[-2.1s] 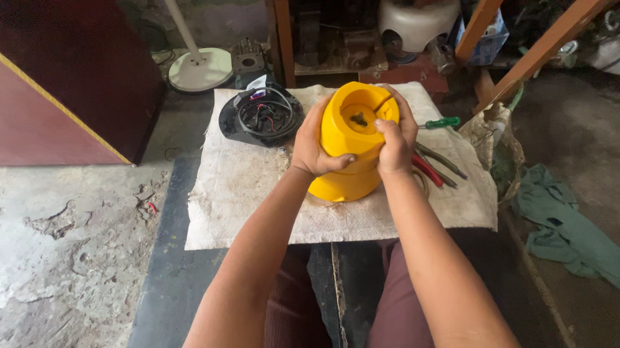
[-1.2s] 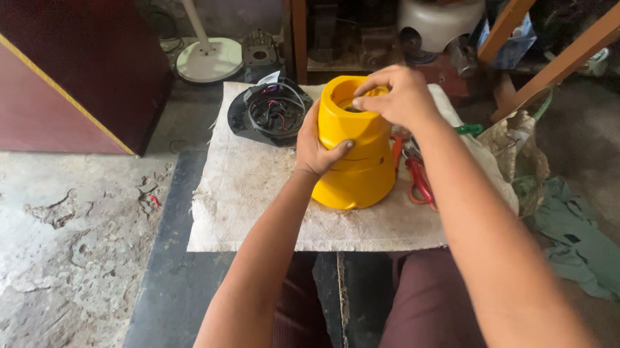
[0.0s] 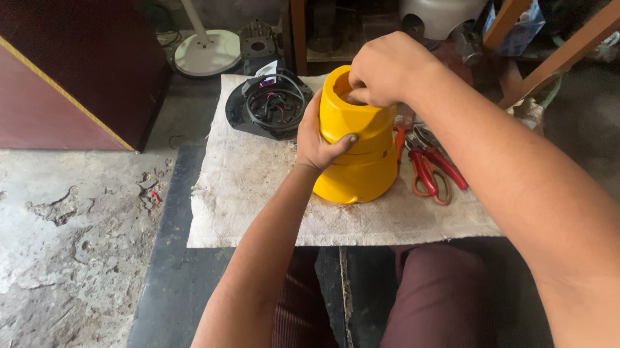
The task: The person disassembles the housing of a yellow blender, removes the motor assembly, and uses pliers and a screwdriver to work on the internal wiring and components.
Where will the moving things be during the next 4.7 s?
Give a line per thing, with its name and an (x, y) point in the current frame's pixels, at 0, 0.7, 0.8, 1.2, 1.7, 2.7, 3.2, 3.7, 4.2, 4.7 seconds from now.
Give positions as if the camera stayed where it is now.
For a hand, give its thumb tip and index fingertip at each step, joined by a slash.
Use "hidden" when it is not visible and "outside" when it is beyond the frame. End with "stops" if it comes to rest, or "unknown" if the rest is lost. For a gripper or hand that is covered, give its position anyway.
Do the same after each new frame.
yellow blender top cover: (356, 112) (353, 113) (353, 113) (356, 113) (356, 114) (365, 46) (468, 115) stops
yellow blender base with motor: (356, 177) (356, 177) (356, 177) (356, 179) (357, 178) (358, 156) (360, 155) (361, 156) (362, 155) (363, 160)
left hand: (355, 137)/(327, 86) (355, 136)/(326, 86) (355, 136)/(325, 85) (355, 136)/(326, 87) (355, 136)/(326, 86) (360, 162)/(309, 103) (361, 160)/(316, 104) (362, 160)/(318, 104) (366, 159)/(332, 95) (395, 109)/(390, 86)
right hand: (358, 98)/(368, 91) (362, 101)/(358, 92) (360, 102)/(363, 91) (351, 97)/(366, 93) (362, 101)/(360, 92) (363, 57)/(382, 16) (445, 116)/(499, 81) (377, 90)/(375, 79) (396, 102)/(383, 95) (396, 104)/(385, 98)

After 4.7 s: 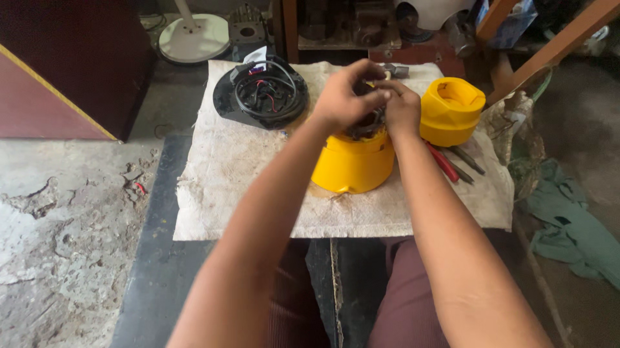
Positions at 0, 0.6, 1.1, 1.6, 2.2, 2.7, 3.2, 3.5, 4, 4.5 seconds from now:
left hand: (386, 98)/(381, 75) (361, 89)/(362, 81) (365, 91)/(364, 84) (366, 91)/(364, 86) (367, 89)/(358, 82) (368, 91)/(355, 84) (368, 92)/(358, 83) (362, 87)/(356, 85) (362, 87)/(356, 85) (368, 86)/(365, 64)
right hand: (387, 93)/(376, 87) (379, 81)/(376, 83) (380, 81)/(378, 83) (381, 82)/(378, 84) (381, 78)/(380, 82) (381, 79)/(383, 85) (385, 81)/(378, 86) (424, 108)/(422, 98) (410, 131)/(411, 124) (406, 139)/(410, 128)

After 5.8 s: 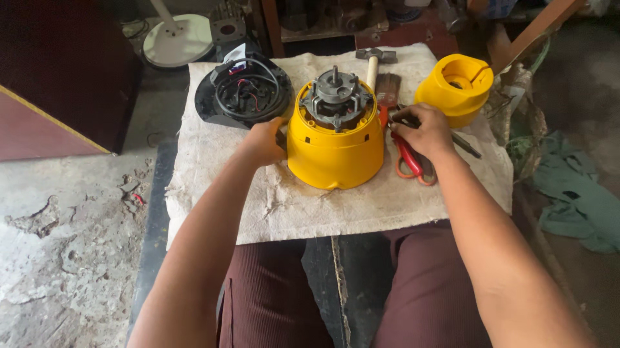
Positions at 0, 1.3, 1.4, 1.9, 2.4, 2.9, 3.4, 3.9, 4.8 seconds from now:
yellow blender base with motor: (335, 137) (336, 146) (341, 147) stops
left hand: (288, 151)/(288, 125) (344, 57)/(347, 54) (342, 59)/(342, 72) (329, 55)/(346, 61) (327, 52)/(321, 38) (330, 57)/(331, 60) (334, 54)/(327, 68) (335, 56)/(326, 53) (334, 54)/(324, 61)
right hand: (394, 128)/(398, 118) (359, 77)/(358, 64) (362, 85)/(358, 70) (370, 64)/(373, 48) (335, 62)/(339, 58) (340, 71)/(344, 69) (341, 74)/(342, 70) (339, 65)/(344, 61) (337, 58)/(342, 55)

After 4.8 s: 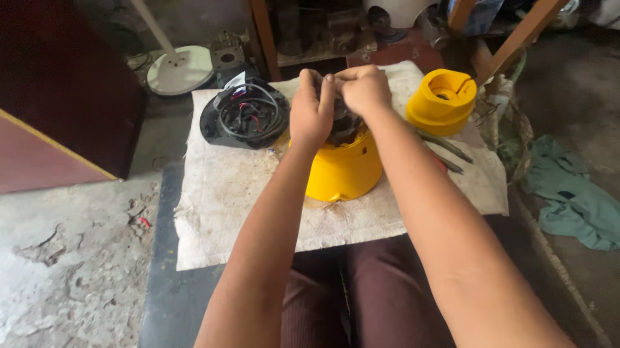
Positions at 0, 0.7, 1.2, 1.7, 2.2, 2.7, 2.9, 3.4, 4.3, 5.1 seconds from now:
left hand: (329, 76)/(320, 82) (327, 77)/(319, 84) (326, 78)/(317, 78) (329, 79)/(318, 79) (327, 78)/(318, 77) (326, 79)/(321, 84) (327, 78)/(321, 84) (328, 78)/(321, 82) (328, 79)/(321, 84) (344, 85)/(334, 90)
right hand: (331, 79)/(335, 76) (328, 77)/(330, 75) (334, 83)/(335, 83) (337, 89)/(339, 84) (369, 72)/(364, 74) (343, 86)/(346, 81) (346, 89)/(348, 83) (340, 82)/(343, 79) (375, 118)/(372, 107) (375, 68)/(349, 77)

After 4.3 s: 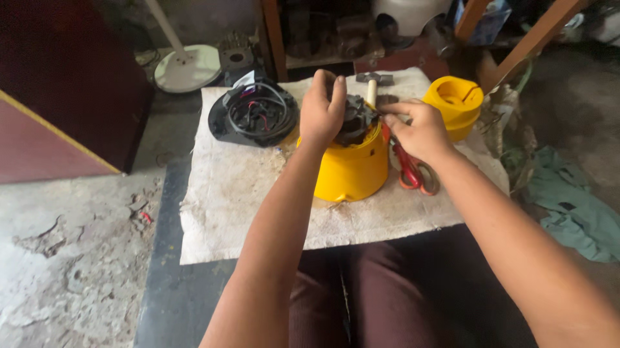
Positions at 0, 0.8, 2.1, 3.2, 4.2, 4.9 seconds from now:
pliers with olive-green handles: (455, 152) (455, 152) (455, 152) (447, 94) (423, 90) (432, 97)
left hand: (344, 78)/(337, 82) (361, 84)/(350, 89) (355, 93)/(349, 89) stops
right hand: (388, 118)/(385, 107) (389, 69)/(363, 78) (438, 174)/(454, 133) (446, 128)/(448, 105) (438, 128)/(426, 124) (443, 135)/(432, 132)

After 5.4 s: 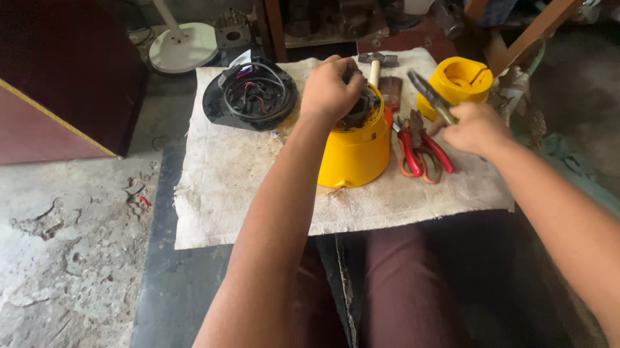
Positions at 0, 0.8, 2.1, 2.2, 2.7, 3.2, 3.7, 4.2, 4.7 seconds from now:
pliers with olive-green handles: (436, 102) (472, 151) stops
left hand: (358, 77)/(355, 71) (357, 77)/(353, 74) (362, 82)/(353, 76) (364, 82)/(357, 74) (362, 83)/(355, 75) (361, 84)/(353, 79) (315, 95)/(314, 88) (326, 97)/(334, 73) (324, 96)/(347, 73)
right hand: (451, 135)/(436, 133) (416, 132)/(421, 123) (386, 108)/(396, 89) (355, 116)/(377, 92) (347, 125)/(383, 77) (364, 114)/(377, 90) (381, 84)/(382, 87) (379, 90)/(380, 89) (375, 91)/(380, 88)

